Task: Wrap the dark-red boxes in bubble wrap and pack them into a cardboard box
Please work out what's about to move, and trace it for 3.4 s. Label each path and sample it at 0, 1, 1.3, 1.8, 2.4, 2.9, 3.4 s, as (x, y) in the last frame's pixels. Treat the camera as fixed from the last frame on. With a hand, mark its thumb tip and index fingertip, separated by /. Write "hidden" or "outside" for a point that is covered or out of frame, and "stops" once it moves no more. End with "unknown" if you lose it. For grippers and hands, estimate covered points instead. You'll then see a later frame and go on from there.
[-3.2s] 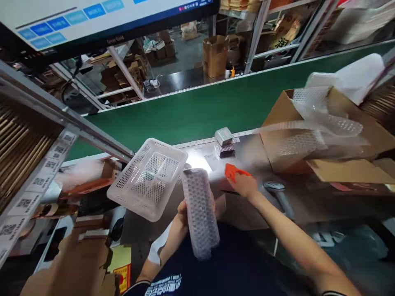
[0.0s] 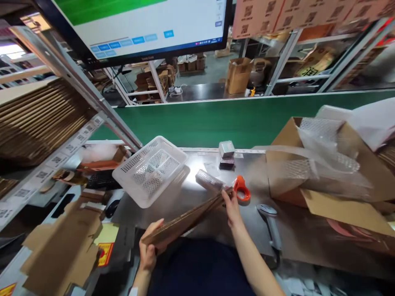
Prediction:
brown cardboard shipping box: (187, 220) (198, 223) (197, 219) (199, 219) (198, 217) (196, 220) (190, 215)
orange tape dispenser: (241, 190) (241, 190) (241, 190) (241, 190) (239, 189) (223, 196) (205, 217)
left hand: (150, 247)/(161, 224) (179, 216)/(171, 198) (177, 213)/(171, 197) (173, 238)/(175, 210) (173, 211)/(172, 202) (175, 211)/(177, 201) (175, 210)/(178, 213)
right hand: (224, 190)/(224, 187) (209, 210)/(215, 194) (211, 209)/(217, 193) (224, 236)/(216, 214) (227, 193)/(234, 198) (219, 203)/(226, 207) (202, 223)/(211, 225)

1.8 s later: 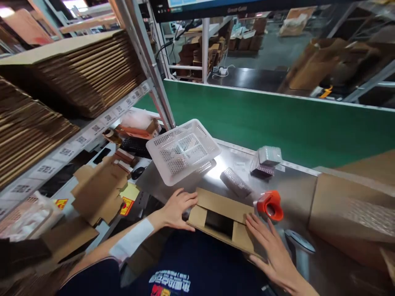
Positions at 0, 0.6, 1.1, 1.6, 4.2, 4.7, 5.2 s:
brown cardboard shipping box: (222, 220) (222, 218) (221, 222) (217, 214) (201, 211) (194, 204) (206, 207)
orange tape dispenser: (270, 206) (270, 204) (259, 209) (233, 223) (243, 234) (248, 215) (276, 217)
left hand: (193, 228)/(199, 202) (197, 202)/(196, 192) (201, 203)/(202, 193) (201, 203)/(202, 207) (220, 246)/(226, 221) (221, 241)/(220, 235) (226, 240)/(237, 216)
right hand: (247, 249)/(242, 223) (255, 203)/(261, 211) (260, 219)/(263, 225) (234, 232)/(239, 235) (252, 241)/(258, 242) (248, 225)/(249, 227) (258, 197)/(262, 193)

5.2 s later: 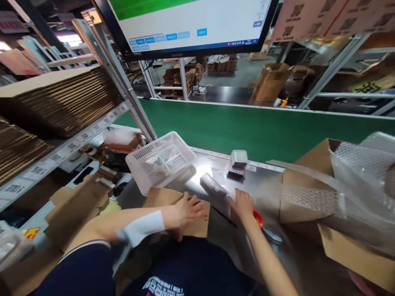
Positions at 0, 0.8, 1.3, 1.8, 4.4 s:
brown cardboard shipping box: (178, 211) (187, 221) (190, 218) (183, 223) (174, 210)
bubble-wrapped dark-red box: (214, 187) (182, 221) hidden hidden hidden
bubble-wrapped dark-red box: (236, 173) (236, 173) (236, 173) (236, 173) (210, 214)
left hand: (195, 241)/(207, 216) (161, 238)/(158, 214) (177, 218)/(184, 212) (182, 225)/(193, 216) (178, 219)/(181, 188)
right hand: (230, 197)/(234, 194) (195, 226)/(186, 211) (192, 221)/(196, 221) (235, 167)/(252, 161) (190, 215)/(193, 220)

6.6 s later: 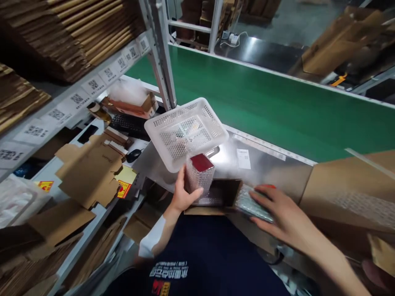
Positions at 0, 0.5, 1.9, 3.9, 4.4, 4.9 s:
bubble-wrapped dark-red box: (210, 200) (210, 200) (200, 200) hidden hidden hidden
bubble-wrapped dark-red box: (199, 175) (195, 169) (170, 196) (214, 186) (213, 185) (225, 192)
bubble-wrapped pale green box: (254, 204) (249, 180) (259, 189) hidden hidden hidden
left hand: (201, 187)/(187, 162) (200, 181)/(177, 159) (172, 209)/(157, 189) (211, 199)/(205, 175) (210, 197)/(204, 173) (216, 204)/(219, 179)
right hand: (253, 218)/(247, 196) (253, 180)/(257, 179) (206, 197)/(203, 197) unknown

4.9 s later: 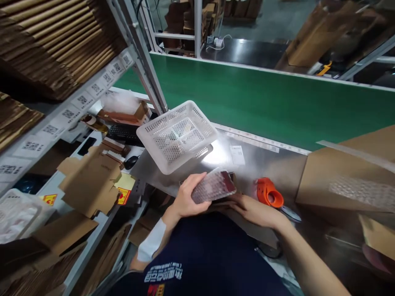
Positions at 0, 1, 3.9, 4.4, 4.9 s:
orange tape dispenser: (269, 193) (269, 193) (269, 193) (268, 189) (216, 195)
bubble-wrapped dark-red box: (214, 187) (214, 200) hidden hidden hidden
left hand: (207, 200)/(206, 175) (197, 197)/(192, 180) (203, 185)/(195, 181) (203, 189)/(199, 179) (203, 188)/(200, 176)

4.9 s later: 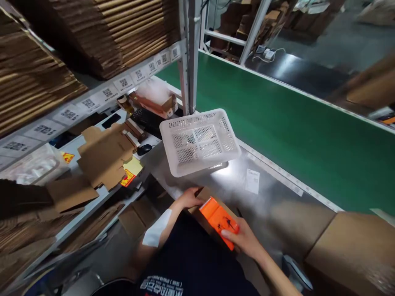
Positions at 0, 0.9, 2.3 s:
brown cardboard shipping box: (213, 215) (213, 214) (218, 224)
left hand: (206, 203)/(206, 188) (188, 187)/(185, 190) (197, 213)/(204, 193)
right hand: (222, 232)/(224, 232) (219, 229)/(221, 232) (210, 219)/(214, 223)

